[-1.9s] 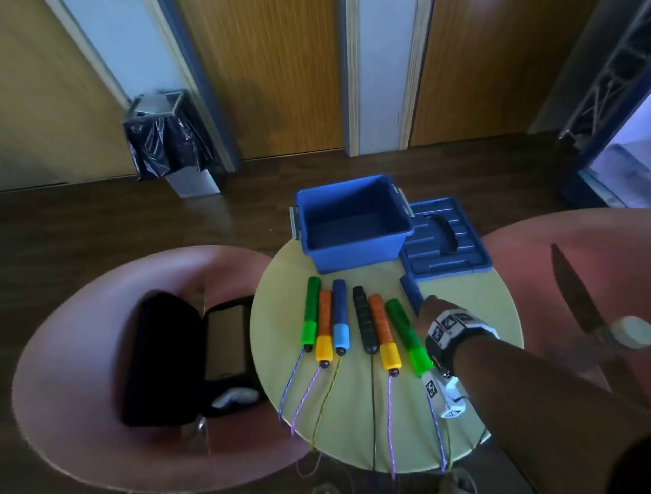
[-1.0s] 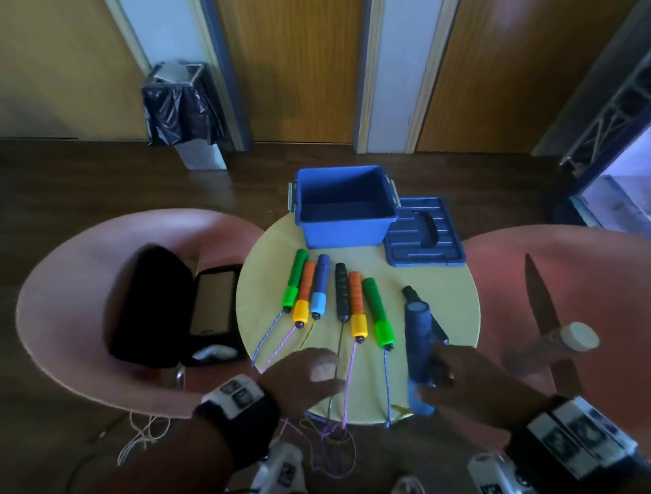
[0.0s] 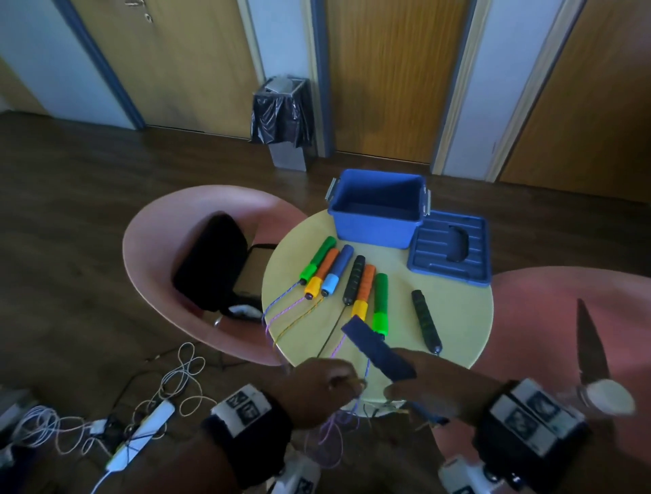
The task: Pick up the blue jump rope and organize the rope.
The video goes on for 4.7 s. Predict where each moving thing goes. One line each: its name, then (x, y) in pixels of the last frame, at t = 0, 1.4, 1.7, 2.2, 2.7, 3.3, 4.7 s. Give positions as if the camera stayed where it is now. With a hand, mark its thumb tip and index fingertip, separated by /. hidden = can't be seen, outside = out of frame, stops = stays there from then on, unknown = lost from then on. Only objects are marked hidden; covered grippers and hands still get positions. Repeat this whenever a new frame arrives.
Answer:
blue-handled jump rope with yellow cord: (389, 364) (575, 284) (411, 323) (456, 296) (385, 322) (447, 294) (437, 314)
left hand: (359, 383)/(346, 393) (285, 402)/(267, 422) (379, 349)/(362, 355) (313, 372)/(300, 384) (360, 350)/(341, 359) (311, 392)/(305, 401) (309, 381)/(299, 391)
right hand: (379, 395)/(373, 378) (531, 281)/(516, 276) (394, 360)/(378, 337) (422, 328)/(442, 326) (369, 362)/(393, 359) (419, 316)/(412, 307) (402, 331)/(412, 342)

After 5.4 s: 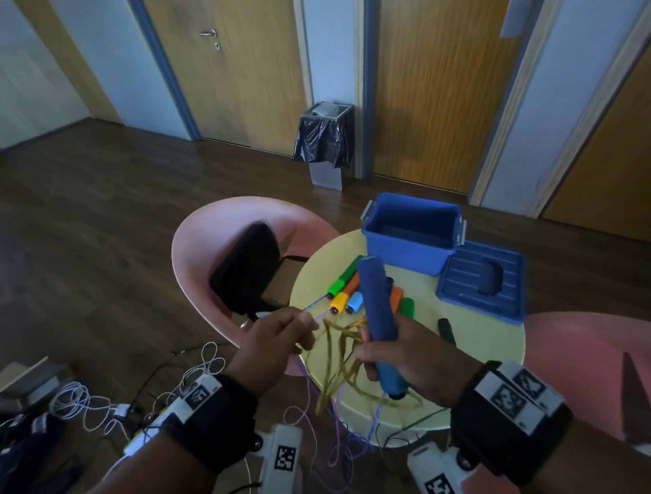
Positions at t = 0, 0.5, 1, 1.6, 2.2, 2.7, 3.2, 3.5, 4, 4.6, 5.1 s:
blue-handled jump rope with yellow cord: (380, 321) (401, 331) (369, 423) (334, 417) (312, 369) (431, 253) (382, 359) (461, 329) (397, 335) (555, 299) (419, 347)
left hand: (309, 316)/(314, 334) (314, 405)/(307, 417) (325, 414)/(320, 407) (319, 392)/(321, 408) (317, 363)/(309, 357) (341, 359)/(333, 364) (358, 346)/(353, 353) (338, 357)/(321, 365) (346, 349)/(339, 357) (246, 387)/(233, 400) (317, 301)/(322, 303)
right hand: (350, 353)/(369, 347) (371, 356)/(389, 358) (364, 427)/(361, 425) (324, 431)/(333, 437) (341, 402)/(341, 392) (421, 245)/(418, 246) (379, 382)/(367, 341) (430, 318)/(443, 325) (377, 351)/(377, 338) (529, 281)/(533, 298) (394, 356)/(407, 354)

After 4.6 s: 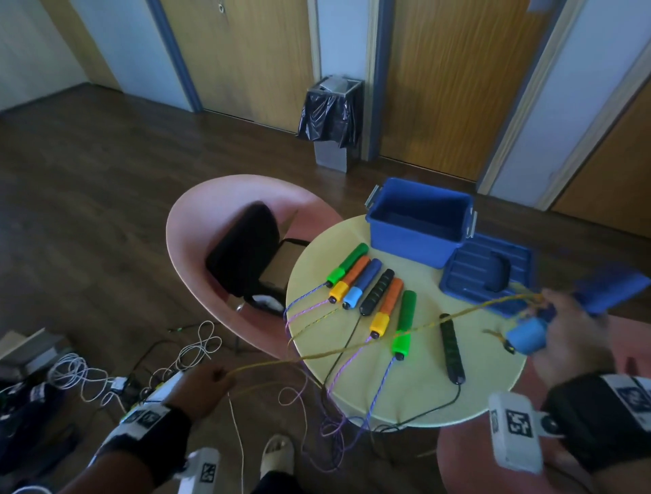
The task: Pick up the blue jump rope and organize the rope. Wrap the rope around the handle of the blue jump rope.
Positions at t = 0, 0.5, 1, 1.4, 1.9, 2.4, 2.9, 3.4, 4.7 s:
blue-handled jump rope with yellow cord: (575, 308) (420, 347) (423, 350) (437, 362) (455, 344) (435, 351) (421, 362) (420, 300) (407, 318)
left hand: (238, 376)/(224, 389) (315, 292)/(320, 294) (354, 286)/(359, 286) (358, 298)/(366, 288) (350, 288)/(341, 275) (307, 321)/(321, 294) (342, 285)/(341, 296) (438, 333)/(438, 289) (389, 279)/(399, 293)
right hand: (546, 285)/(549, 304) (393, 356)/(408, 354) (389, 344)/(400, 340) (405, 347)/(415, 345) (429, 349)/(438, 345) (413, 370)/(421, 358) (380, 357)/(383, 353) (422, 259)/(390, 285) (430, 349)/(421, 316)

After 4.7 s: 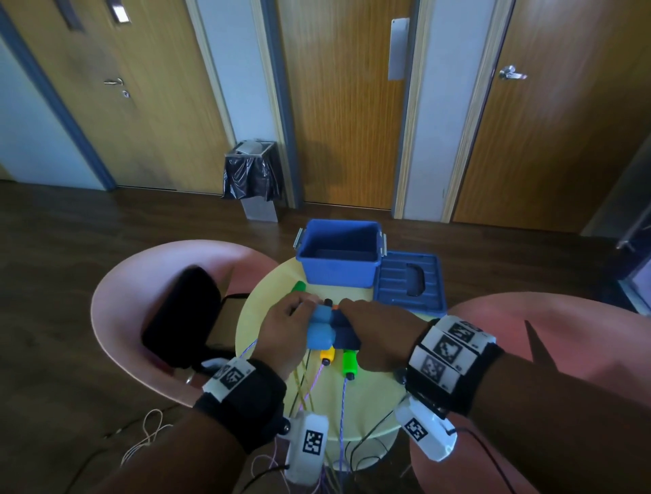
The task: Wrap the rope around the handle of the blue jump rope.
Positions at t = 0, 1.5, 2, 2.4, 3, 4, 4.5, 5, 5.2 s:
blue-handled jump rope with yellow cord: (335, 329) (383, 294) (398, 287) (373, 342) (353, 363) (344, 358) (318, 251) (275, 244) (256, 271)
left hand: (313, 301)/(323, 310) (348, 298)/(367, 323) (361, 336)/(348, 355) (361, 312)/(341, 317) (356, 309)/(351, 321) (345, 279)/(331, 303) (323, 281)/(326, 289) (278, 286)/(281, 301) (257, 294)/(245, 305)
right hand: (359, 350)/(347, 325) (377, 305)/(348, 299) (413, 306)/(413, 297) (398, 337)/(392, 328) (382, 377)/(378, 356) (376, 367)/(379, 345) (324, 267)/(343, 250) (304, 251)/(306, 239) (286, 276)/(288, 269)

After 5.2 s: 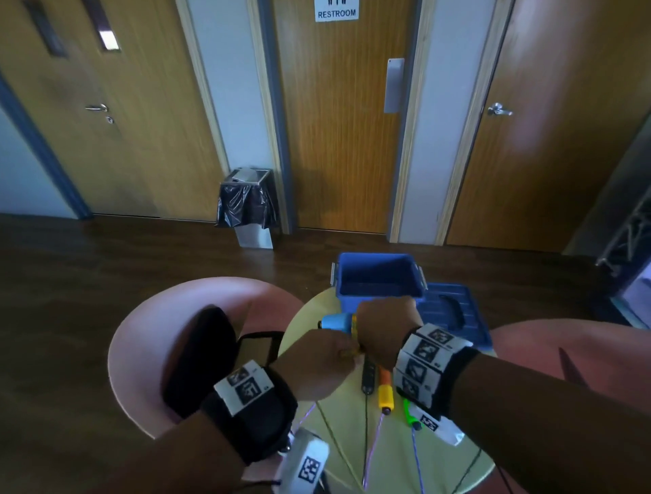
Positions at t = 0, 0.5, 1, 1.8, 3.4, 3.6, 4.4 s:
blue-handled jump rope with yellow cord: (344, 325) (333, 377) (403, 383) (512, 430) (519, 420) (520, 423) (487, 360)
left hand: (360, 355)/(349, 368) (340, 345)/(327, 353) (411, 343)/(391, 357) (493, 348)/(498, 371) (501, 365)/(491, 368) (502, 369)/(488, 378) (499, 346)/(471, 339)
right hand: (373, 327)/(370, 319) (365, 376)/(361, 363) (438, 379)/(432, 360) (550, 438)/(540, 412) (568, 415)/(561, 388) (573, 423)/(576, 394) (550, 377)/(546, 350)

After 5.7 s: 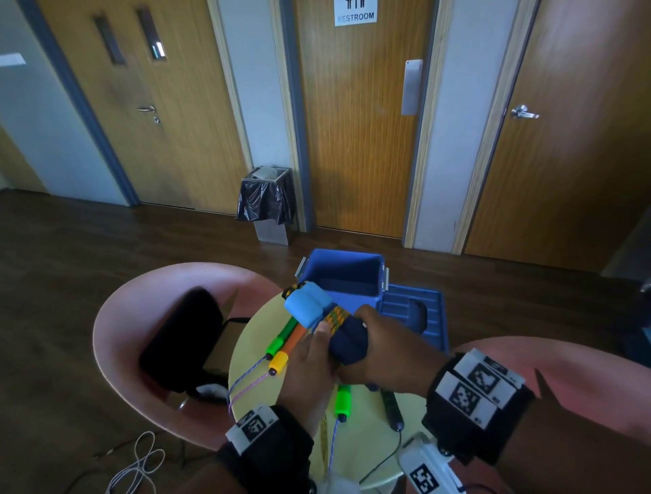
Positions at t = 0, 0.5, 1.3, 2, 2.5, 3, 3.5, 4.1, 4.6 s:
blue-handled jump rope with yellow cord: (330, 320) (334, 319) (335, 320) (365, 357) (346, 418) (345, 414) (328, 389) (297, 319) (335, 340)
left hand: (324, 323)/(346, 336) (324, 316)/(350, 324) (343, 330)/(361, 345) (355, 380)/(337, 395) (345, 364)/(350, 367) (347, 352)/(346, 355) (330, 346)/(337, 341) (315, 346)/(325, 363) (338, 370)/(330, 389)
right hand: (333, 377)/(351, 334) (332, 367)/(361, 341) (344, 361)/(361, 343) (409, 368)/(400, 349) (397, 415)/(380, 389) (401, 417)/(382, 389) (373, 423)/(368, 382) (323, 348)/(339, 324) (375, 352)/(371, 332)

